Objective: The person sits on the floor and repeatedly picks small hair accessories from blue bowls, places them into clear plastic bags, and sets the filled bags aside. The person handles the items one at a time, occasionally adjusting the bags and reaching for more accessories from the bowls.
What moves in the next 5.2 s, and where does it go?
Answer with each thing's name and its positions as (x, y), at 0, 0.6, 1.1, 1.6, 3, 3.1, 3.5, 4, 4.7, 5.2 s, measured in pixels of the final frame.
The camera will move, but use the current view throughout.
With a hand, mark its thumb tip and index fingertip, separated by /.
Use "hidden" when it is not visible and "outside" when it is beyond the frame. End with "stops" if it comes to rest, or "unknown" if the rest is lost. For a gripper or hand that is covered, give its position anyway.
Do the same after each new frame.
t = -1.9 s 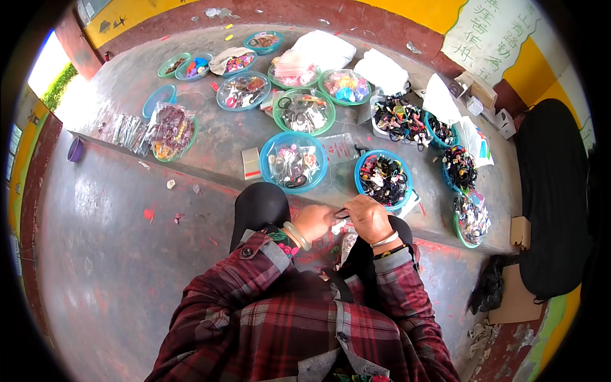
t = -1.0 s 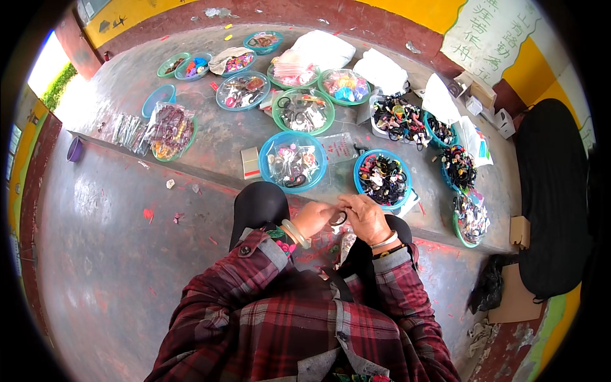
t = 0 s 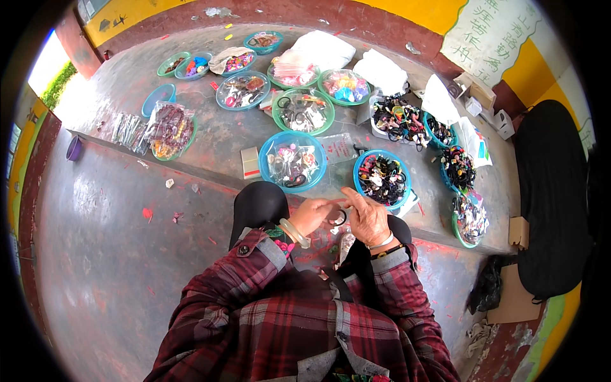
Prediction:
right hand: (356, 210)/(347, 190) (351, 213)/(341, 190) (355, 201)/(359, 184) (351, 202)/(349, 202) (349, 201)/(349, 196) (344, 204)/(343, 198) (342, 208)/(342, 203) (341, 211)/(342, 208) stops

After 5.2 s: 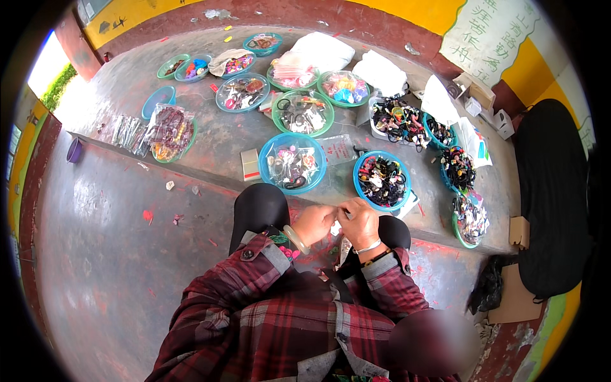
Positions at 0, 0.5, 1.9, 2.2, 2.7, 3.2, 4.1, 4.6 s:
small clear plastic bag: (338, 215) (338, 215) (326, 210) (330, 212) stops
left hand: (334, 214)/(337, 210) (332, 214)/(336, 210) (319, 196)/(327, 197) (323, 197)/(329, 199) stops
right hand: (343, 210)/(344, 209) (342, 212)/(343, 210) (421, 208)/(420, 206) (423, 255)/(425, 255) (414, 260)/(413, 264) (426, 257)/(418, 255) (444, 250)/(426, 243) (423, 263)/(428, 249)

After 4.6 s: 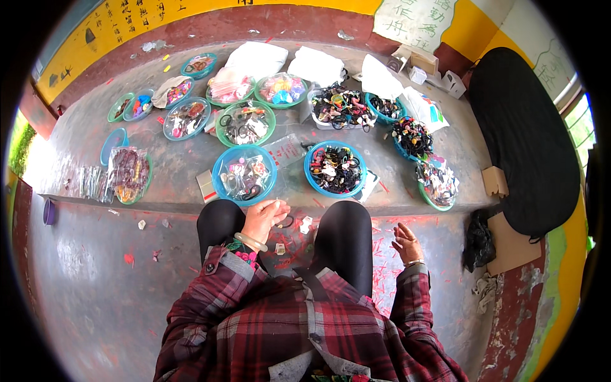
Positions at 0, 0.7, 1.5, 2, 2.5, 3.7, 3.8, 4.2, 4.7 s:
black hair tie: (286, 220) (287, 220) (294, 220) (302, 224) (306, 226) (305, 225) (305, 226) (306, 228) (305, 233)
small clear plastic bag: (286, 216) (287, 216) (294, 214) (301, 219) (304, 220) (303, 222) (303, 222) (304, 225) (303, 228)
right hand: (399, 238)/(400, 224) (408, 228)/(397, 226) (301, 206)/(300, 200) (303, 205)/(301, 205) (309, 205)/(305, 201) (301, 207)/(301, 203) (300, 209)/(300, 206) (303, 207)/(302, 208) (306, 204)/(306, 208)

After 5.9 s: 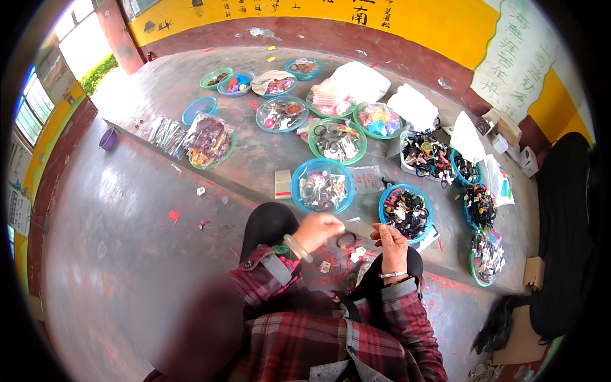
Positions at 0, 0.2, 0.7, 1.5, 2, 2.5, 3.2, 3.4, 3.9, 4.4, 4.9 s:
black hair tie: (346, 240) (329, 195) (317, 178) (324, 181) stops
small clear plastic bag: (346, 238) (329, 190) (319, 181) stops
stack of clear bags with red strip: (283, 184) (283, 184) (283, 184) (284, 183) (280, 183) (332, 192) (357, 249) (357, 249) (355, 250) (353, 254) (349, 255)
left hand: (342, 228)/(342, 229) (322, 188)/(323, 189) (302, 178)/(304, 180) (285, 195)/(272, 194) (282, 189)/(279, 188) (329, 207)/(333, 197) (357, 249)/(360, 248) (357, 250)/(359, 249) (356, 250)/(359, 249) (356, 254)/(359, 253) (354, 255)/(358, 252)
right hand: (382, 227)/(374, 229) (384, 227)/(375, 230) (379, 228)/(370, 234) (369, 229)/(361, 236) (366, 231)/(359, 237) (378, 225)/(374, 221) (367, 238)/(371, 232) (368, 237)/(371, 234) (369, 234)/(370, 231) (371, 238)/(372, 233) (369, 242)/(371, 235)

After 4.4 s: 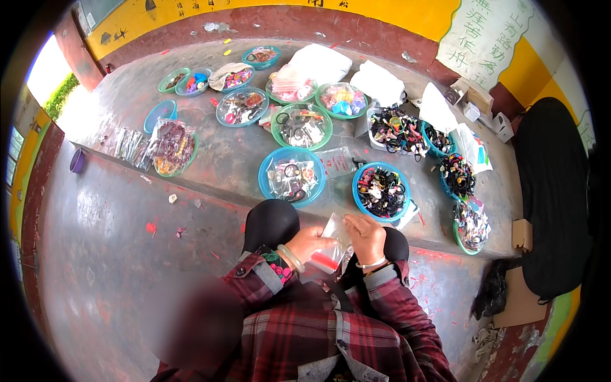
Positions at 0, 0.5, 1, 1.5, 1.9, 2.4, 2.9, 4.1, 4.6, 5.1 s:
stack of clear bags with red strip: (330, 244) (327, 245) (331, 244) (330, 247) (330, 252) (287, 221) (241, 201) (253, 185) stops
small clear plastic bag: hidden hidden hidden (349, 235) (348, 232) (355, 229) (349, 229) (342, 224) (332, 216) (339, 212)
left hand: (334, 242)/(338, 239) (332, 243)/(336, 239) (333, 257)/(343, 235) (333, 259)/(344, 236) (326, 264)/(337, 248) (282, 234)/(291, 214) (242, 205)/(239, 201) (337, 224)/(342, 220) (328, 220)/(331, 222) (331, 222)/(333, 224)
right hand: (347, 224)/(347, 218) (346, 228)/(346, 220) (350, 223)/(351, 222) (355, 219)/(356, 219) (357, 218)/(357, 218) (369, 211)/(367, 213) (361, 213)/(359, 215) (355, 215)/(346, 220) (341, 230)/(338, 232) (346, 226)/(343, 224)

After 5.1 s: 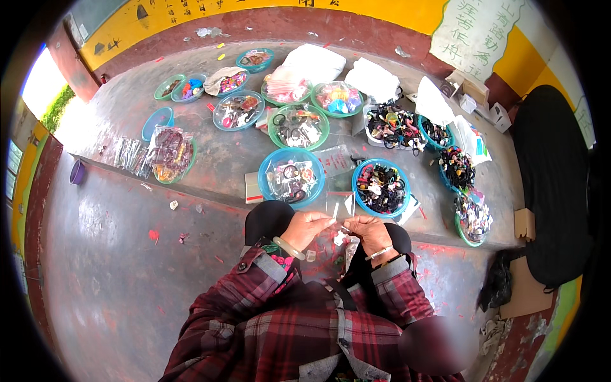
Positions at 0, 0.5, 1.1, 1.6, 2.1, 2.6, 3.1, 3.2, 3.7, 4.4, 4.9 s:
small clear plastic bag: (340, 210) (340, 212) (340, 211) (341, 213) (344, 207) (327, 213) (327, 211) (327, 213) (335, 221) (338, 235) (338, 230)
left hand: (332, 220)/(334, 223) (333, 221)/(335, 223) (334, 221)/(334, 222) (336, 222)/(335, 224) (333, 217)/(327, 219) (336, 221)/(340, 213) (327, 214)/(333, 211) (325, 215)/(330, 214) (332, 222)/(333, 225) (333, 237)/(328, 235) (330, 225)/(332, 221)
right hand: (347, 224)/(344, 222) (347, 223)/(347, 223) (345, 223)/(348, 223) (343, 226)/(348, 224) (344, 219)/(350, 223) (333, 227)/(340, 221) (338, 228)/(337, 219) (343, 226)/(342, 219) (355, 221)/(355, 214) (342, 235)/(341, 229) (348, 222)/(346, 223)

